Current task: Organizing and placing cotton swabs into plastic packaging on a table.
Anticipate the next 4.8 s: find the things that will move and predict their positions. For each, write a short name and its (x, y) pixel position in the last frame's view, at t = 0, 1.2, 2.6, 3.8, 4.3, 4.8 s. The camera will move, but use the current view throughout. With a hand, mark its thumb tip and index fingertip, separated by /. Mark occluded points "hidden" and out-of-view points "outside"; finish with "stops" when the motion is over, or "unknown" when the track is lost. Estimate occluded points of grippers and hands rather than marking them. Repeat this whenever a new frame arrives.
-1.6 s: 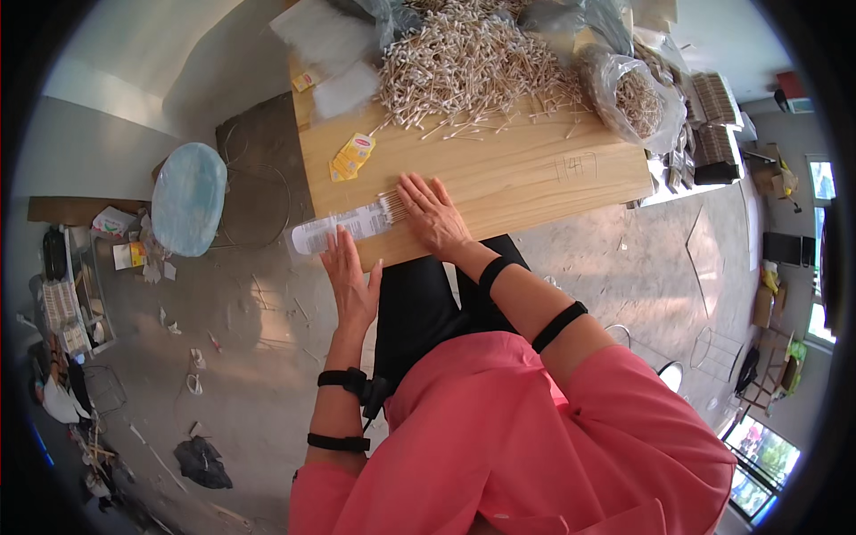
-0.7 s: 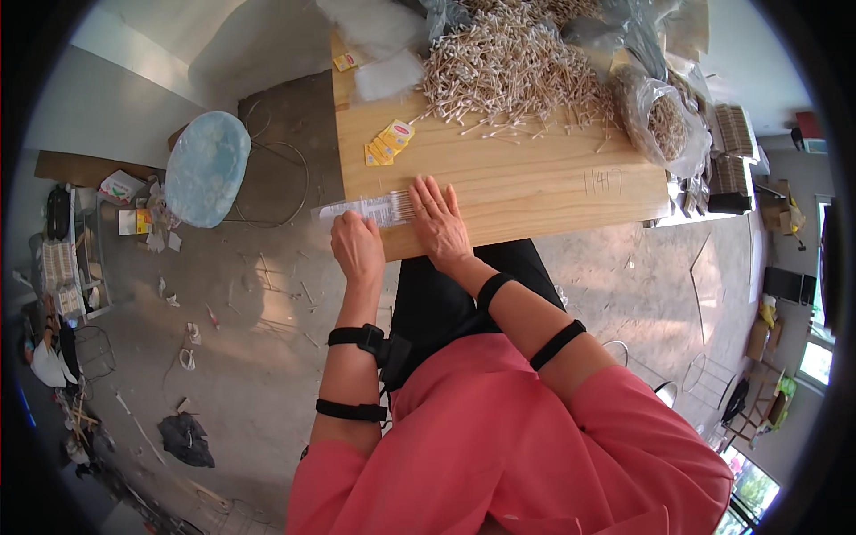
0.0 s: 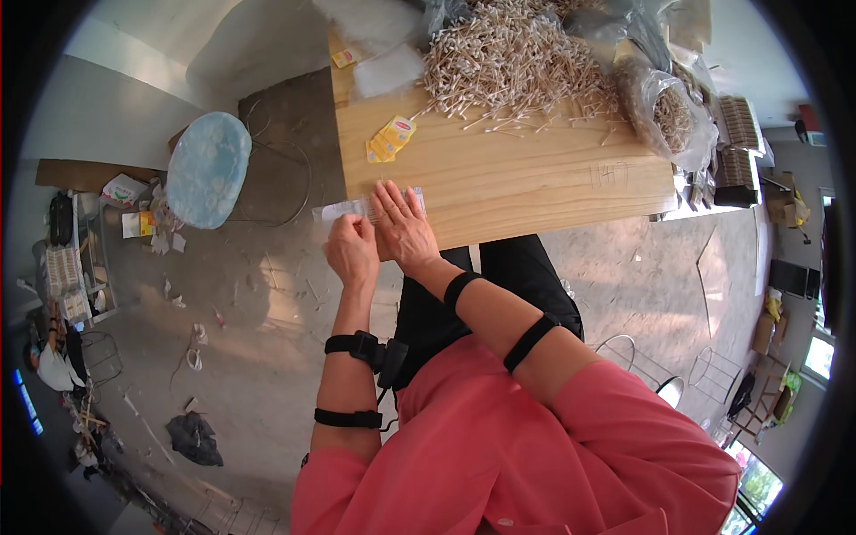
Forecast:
left hand: (367, 221)/(358, 218) (359, 219)/(351, 217) (352, 217)/(349, 219) (347, 206)/(353, 200) (320, 249)/(330, 243) (309, 273)/(311, 260)
right hand: (385, 229)/(375, 193) (404, 231)/(386, 204) (389, 252)/(377, 218) (379, 200)/(368, 174) (406, 123)/(415, 121) (401, 122)/(412, 119)

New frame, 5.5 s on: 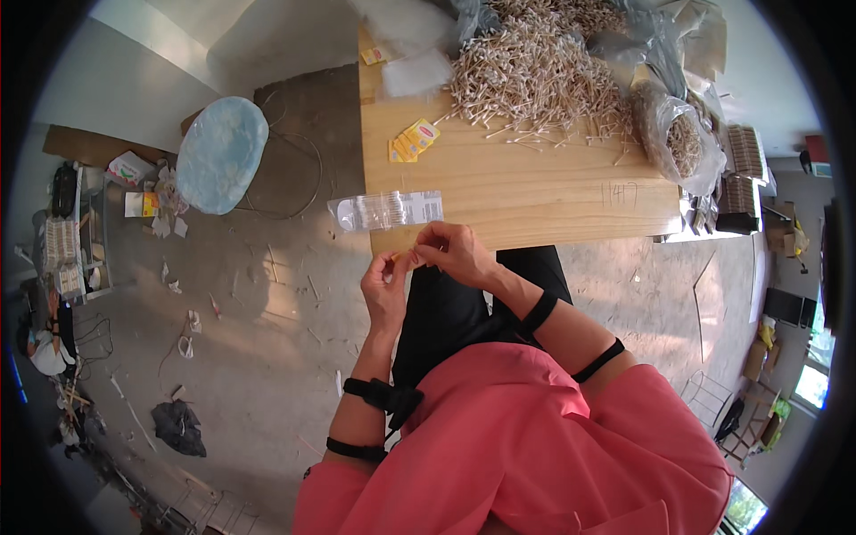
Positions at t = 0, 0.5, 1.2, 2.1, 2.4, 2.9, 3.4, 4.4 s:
yellow label card: (409, 254) (404, 205) (395, 207) (394, 209) (389, 211) (384, 212) stops
left hand: (403, 255)/(402, 254) (341, 208)/(343, 214) (353, 209)/(354, 213) (357, 211)/(356, 213) (356, 211)/(356, 211) (337, 207)/(349, 212) (349, 202)/(354, 212) (350, 201)/(353, 210)
right hand: (416, 249)/(420, 247) (412, 207)/(415, 197) (398, 206)/(403, 195) (398, 209)/(402, 198) (391, 210)/(394, 198) (415, 191)/(412, 174) (390, 198)/(381, 181) (414, 187)/(407, 186)

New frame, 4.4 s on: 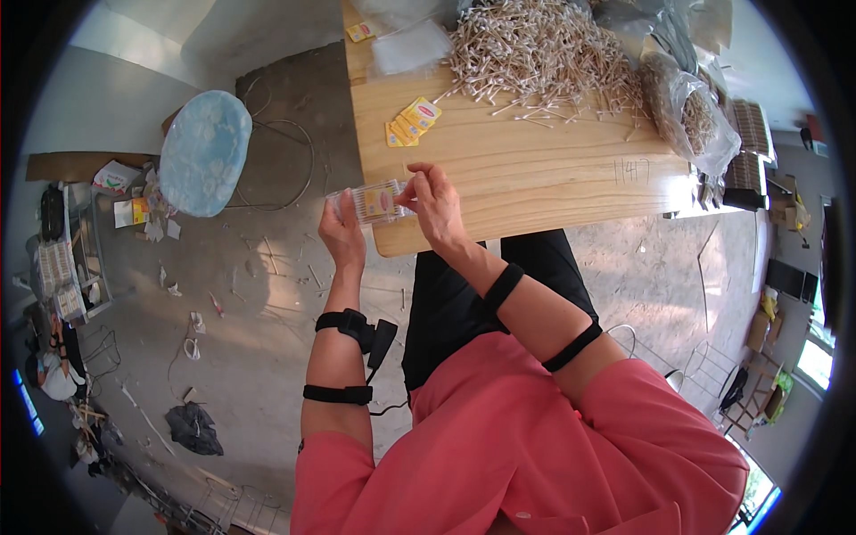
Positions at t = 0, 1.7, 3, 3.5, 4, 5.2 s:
left hand: (348, 191)/(351, 199) (507, 193)/(509, 186) (510, 199)/(515, 187) (513, 199)/(516, 185) (512, 204)/(515, 188) (513, 203)/(516, 174)
right hand: (416, 172)/(407, 170) (524, 142)/(526, 140) (532, 147)/(539, 144) (524, 137)/(527, 134) (531, 156)/(532, 153) (524, 145)/(527, 137)

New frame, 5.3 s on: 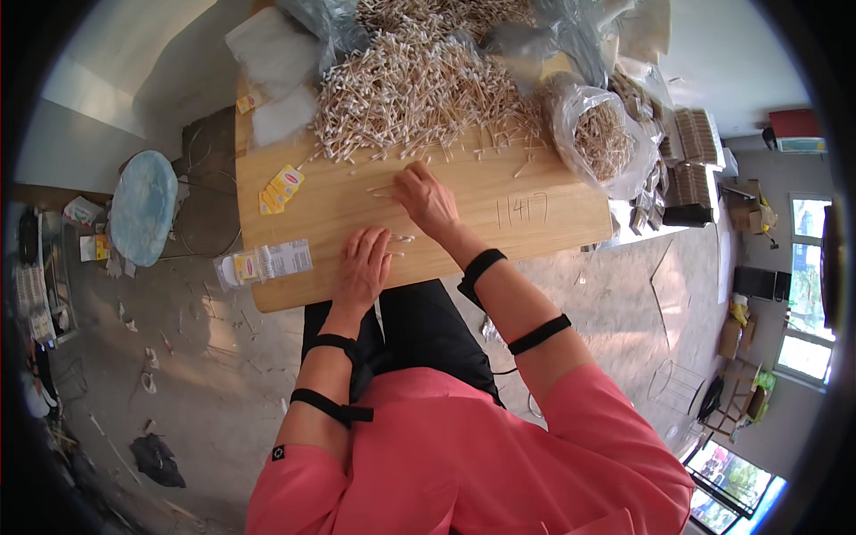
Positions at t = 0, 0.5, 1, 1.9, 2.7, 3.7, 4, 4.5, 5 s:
right hand: (397, 194)/(400, 187) (412, 197)/(421, 195) (417, 166)/(416, 164) (407, 157)/(420, 158) (423, 200)/(424, 194) (396, 182)/(400, 183) (394, 162)/(408, 160) (393, 177)/(396, 173) (407, 206)/(410, 203)

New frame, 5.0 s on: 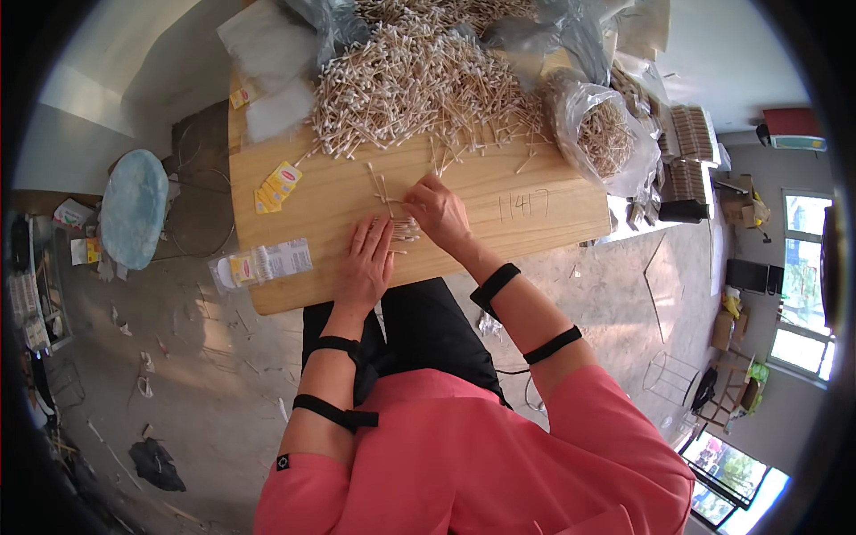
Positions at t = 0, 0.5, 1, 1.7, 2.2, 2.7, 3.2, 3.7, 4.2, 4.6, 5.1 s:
left hand: (391, 255)/(390, 221) (389, 253)/(390, 220) (389, 255)/(390, 221) (387, 254)/(390, 222) (390, 255)/(389, 218) (390, 255)/(387, 217) (388, 255)/(386, 217) (390, 249)/(364, 203) (381, 248)/(365, 208) (391, 278)/(391, 224) (386, 240)/(365, 195)
right hand: (408, 203)/(411, 199) (383, 187)/(391, 185) (413, 211)/(416, 209) (417, 207)/(417, 198) (424, 193)/(430, 193) (421, 200)/(420, 196) (439, 191)/(430, 181) (428, 226)/(428, 207) (423, 223)/(422, 203) (428, 240)/(424, 220) (424, 226)/(420, 206)

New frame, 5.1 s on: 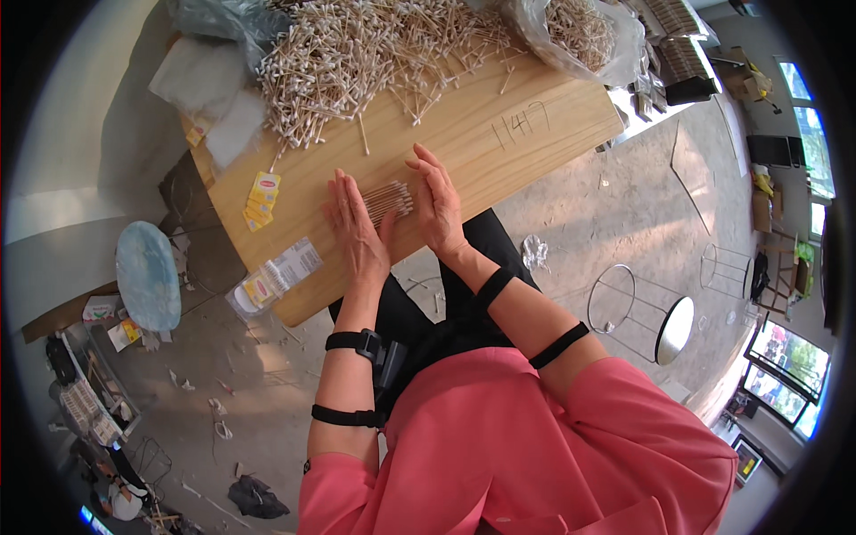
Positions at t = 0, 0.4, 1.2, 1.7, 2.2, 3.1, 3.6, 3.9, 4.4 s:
bunch of cotton swabs: (388, 203) (383, 206) (327, 242) (325, 241) (319, 245) (326, 240) (325, 237) (315, 245) (299, 259)
left hand: (388, 210)/(347, 174) (371, 202)/(332, 175) (308, 232)/(290, 209) (362, 283)/(315, 249) (366, 289)/(312, 257) (370, 280)/(311, 230) (316, 293)/(255, 271) (321, 293)/(263, 264) unknown
right hand: (421, 181)/(408, 163) (421, 183)/(409, 165) (344, 218)/(324, 206) (352, 271)/(336, 232) (341, 259)/(322, 218) (343, 246)/(323, 215) (345, 242)/(326, 210) unknown

